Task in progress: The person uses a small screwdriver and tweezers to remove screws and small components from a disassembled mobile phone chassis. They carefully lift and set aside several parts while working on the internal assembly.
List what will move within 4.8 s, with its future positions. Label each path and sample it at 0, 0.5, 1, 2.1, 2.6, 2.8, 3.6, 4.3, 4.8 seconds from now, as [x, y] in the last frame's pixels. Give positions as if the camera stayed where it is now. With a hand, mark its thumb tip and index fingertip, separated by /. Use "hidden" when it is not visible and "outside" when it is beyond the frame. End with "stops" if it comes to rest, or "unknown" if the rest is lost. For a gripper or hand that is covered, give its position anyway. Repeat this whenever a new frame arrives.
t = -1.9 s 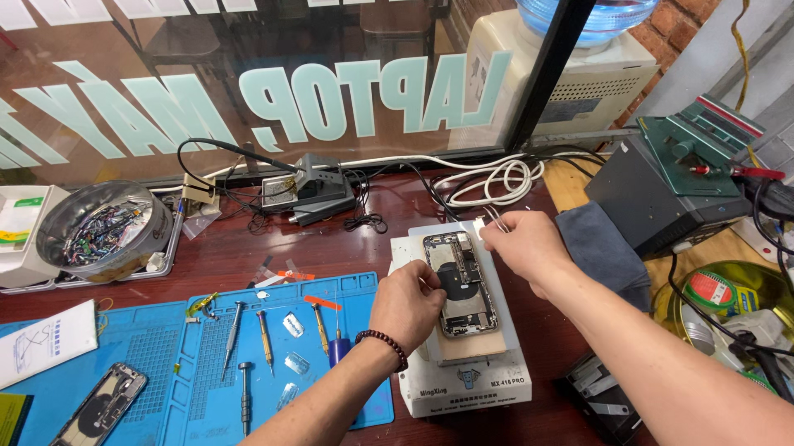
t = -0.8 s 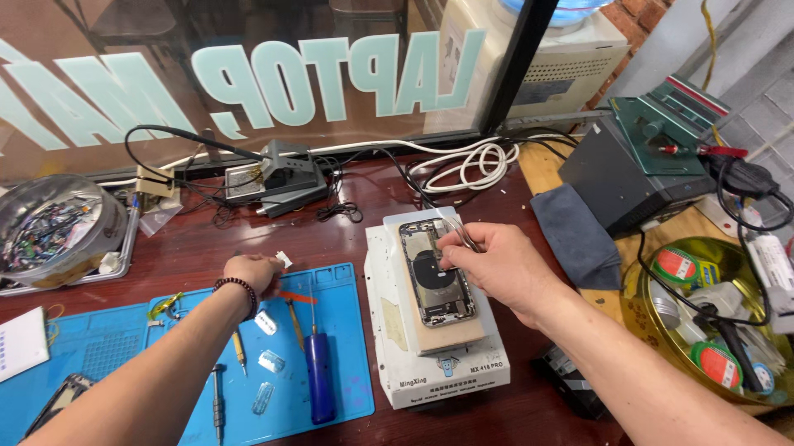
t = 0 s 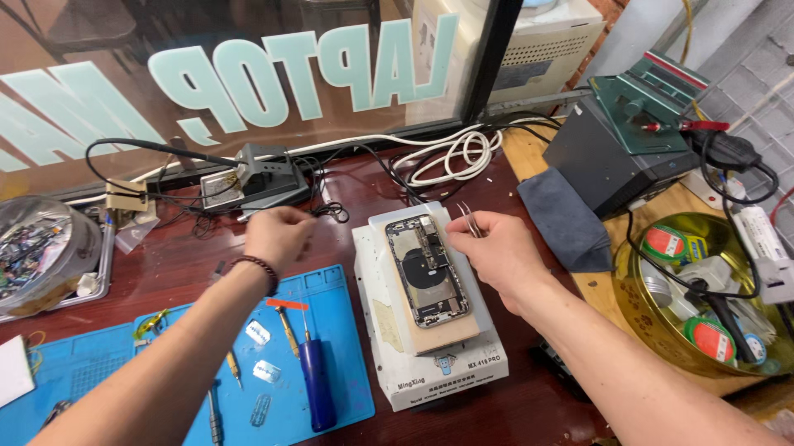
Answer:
metal tweezers: [470, 221] [448, 226] [446, 228] [475, 203] [456, 213] [480, 203] [482, 201] [482, 211] [474, 221]
dual camera module: [427, 225] [427, 225] [420, 223] [399, 194] [403, 206] [409, 207] [443, 213] [444, 218] [441, 224]
left hand: [314, 223]/[313, 227] [403, 222]/[403, 217] [405, 220]/[401, 221] [391, 201]/[390, 212] [394, 214]/[399, 225] [397, 213]/[393, 205] [409, 219]/[412, 198] [424, 227]/[417, 237] [434, 227]/[411, 242]
right hand: [450, 238]/[446, 235] [437, 236]/[436, 236] [434, 239]/[433, 236] [454, 208]/[446, 213] [433, 224]/[427, 227] [454, 211]/[449, 214] [438, 234]/[441, 202] [441, 239]/[441, 199] [446, 243]/[440, 205]

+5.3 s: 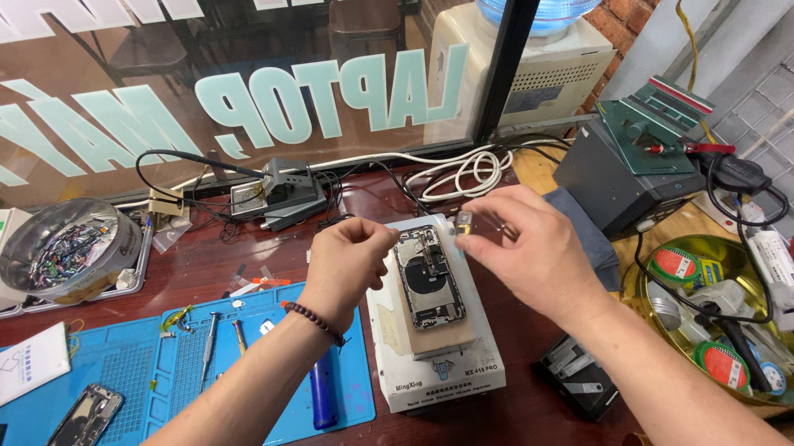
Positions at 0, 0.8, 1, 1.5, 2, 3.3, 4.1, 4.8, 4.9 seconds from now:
metal tweezers: [499, 225] [509, 235] [506, 230] [511, 222] [516, 222] hidden hidden [379, 223] [407, 217]
dual camera module: [463, 223] [480, 237] [478, 233] [473, 216] [478, 211] [327, 251] [339, 269] [297, 258] [297, 258]
tiny square metal bracket: hidden hidden hidden [440, 219] [445, 244] [272, 264] [276, 261] stops
left hand: [393, 236]/[390, 247] [411, 249]/[409, 248] [410, 239]/[406, 242] [423, 221]/[427, 229] [430, 242]/[432, 249] [289, 262]/[292, 266] [327, 276]/[325, 274] [299, 255]/[302, 256] [307, 248]/[310, 249]
right hand: [461, 242]/[469, 209] [476, 256]/[483, 227] [474, 253]/[482, 221] [470, 237]/[476, 206] [476, 234]/[481, 199] [339, 236]/[343, 254] [347, 256]/[351, 283] [362, 187]/[354, 207] [390, 177]/[380, 197]

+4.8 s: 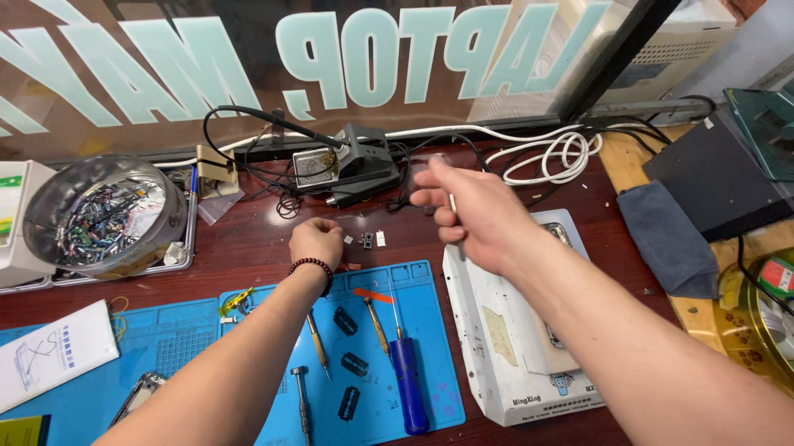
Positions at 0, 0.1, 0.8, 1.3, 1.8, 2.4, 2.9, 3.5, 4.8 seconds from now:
metal tweezers: [453, 204] [489, 201] [552, 235] [534, 222] [528, 217] [536, 218] [544, 222] [542, 243] [519, 269]
left hand: [338, 227]/[339, 228] [350, 221]/[352, 222] [473, 255]/[473, 257] [459, 269]/[446, 264] [473, 278]/[463, 270] [474, 277]/[463, 272] [492, 274]/[480, 265] [500, 281]/[502, 269] [501, 296]/[502, 280]
right hand: [438, 163]/[423, 184] [476, 155]/[457, 176] [552, 254]/[537, 245] [514, 241]/[515, 230] [512, 232]/[512, 233] [519, 233]/[515, 230] [533, 244]/[526, 234] [544, 249]/[538, 240] [530, 283]/[535, 274]

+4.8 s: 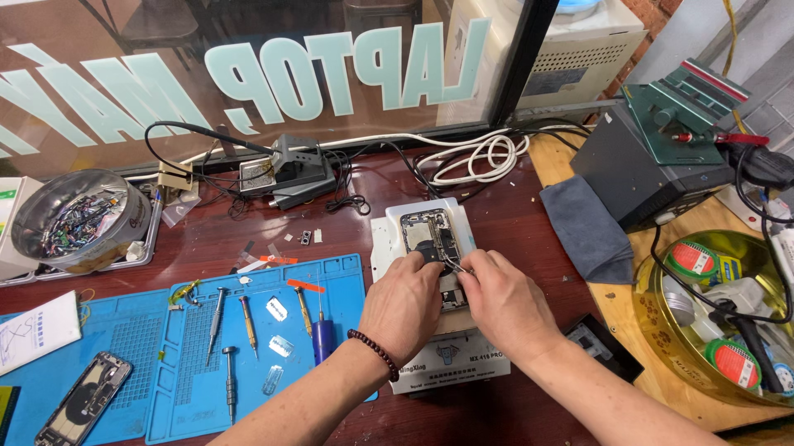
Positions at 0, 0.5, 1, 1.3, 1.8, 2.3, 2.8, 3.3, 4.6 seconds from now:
metal tweezers: [452, 263] [460, 256] [459, 257] [457, 256] [457, 253] [446, 246] [409, 279] [416, 282] [435, 257]
left hand: [434, 288]/[437, 274] [433, 282]/[435, 262] [432, 283]/[432, 260] [431, 282]/[431, 261] [427, 280]/[429, 258] [449, 254]/[445, 232] [423, 266]/[414, 274] [430, 273]/[422, 272] [406, 241]/[411, 251]
right hand: [461, 275]/[468, 267] [473, 267]/[476, 267] [467, 268]/[467, 274] [461, 269]/[464, 267] [457, 265]/[461, 270] [439, 234]/[441, 236] [400, 242]/[402, 249] [429, 231]/[427, 241] [426, 267]/[424, 245]

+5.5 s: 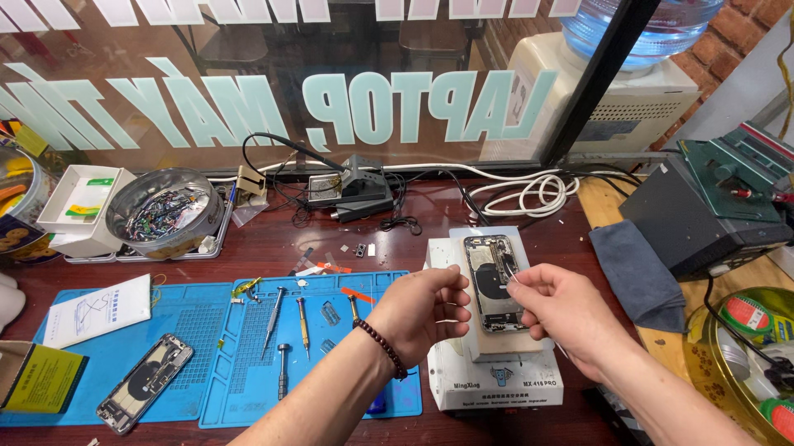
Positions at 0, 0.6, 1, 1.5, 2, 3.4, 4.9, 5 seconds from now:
metal tweezers: [511, 274] [521, 285] [616, 306] [572, 310] [507, 290] [546, 300] [515, 286] [518, 286]
left hand: [455, 273]/[461, 287] [501, 334]/[451, 250] [486, 341]/[438, 249] [471, 310]/[418, 258] [403, 235]/[415, 267] [475, 307]/[429, 249] [499, 335]/[458, 262] [499, 335]/[460, 264]
right hand: [509, 288]/[506, 290] [520, 298]/[523, 290] [603, 281]/[606, 276] [567, 292]/[558, 287] [504, 269]/[491, 271] [539, 281]/[534, 277] [523, 297]/[517, 283] [524, 296]/[520, 282]

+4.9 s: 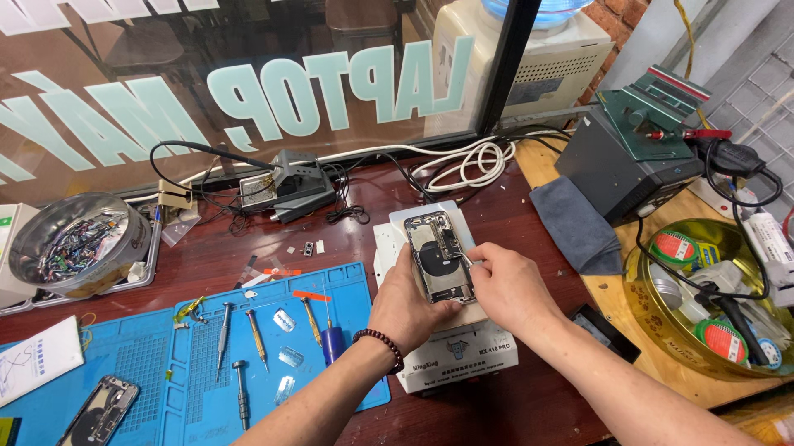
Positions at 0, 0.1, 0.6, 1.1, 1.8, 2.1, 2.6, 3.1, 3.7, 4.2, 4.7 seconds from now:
metal tweezers: [469, 259] [472, 258] [471, 254] [466, 255] [471, 266] [469, 262] [472, 264] [468, 264] [465, 247] [470, 246] [466, 233]
left hand: [459, 309]/[411, 244] [458, 310]/[414, 246] [458, 310]/[401, 244] [455, 316]/[441, 234] [454, 313]/[442, 262] [455, 311]/[443, 264] stops
right hand: [477, 268]/[472, 255] [478, 267]/[474, 254] [474, 257]/[471, 249] [477, 268]/[474, 252] [477, 276]/[470, 263] [476, 270]/[470, 255] [477, 272]/[470, 260] [476, 274]/[471, 262] [473, 252]/[472, 250] [480, 252]/[475, 247] [474, 241]/[473, 233]

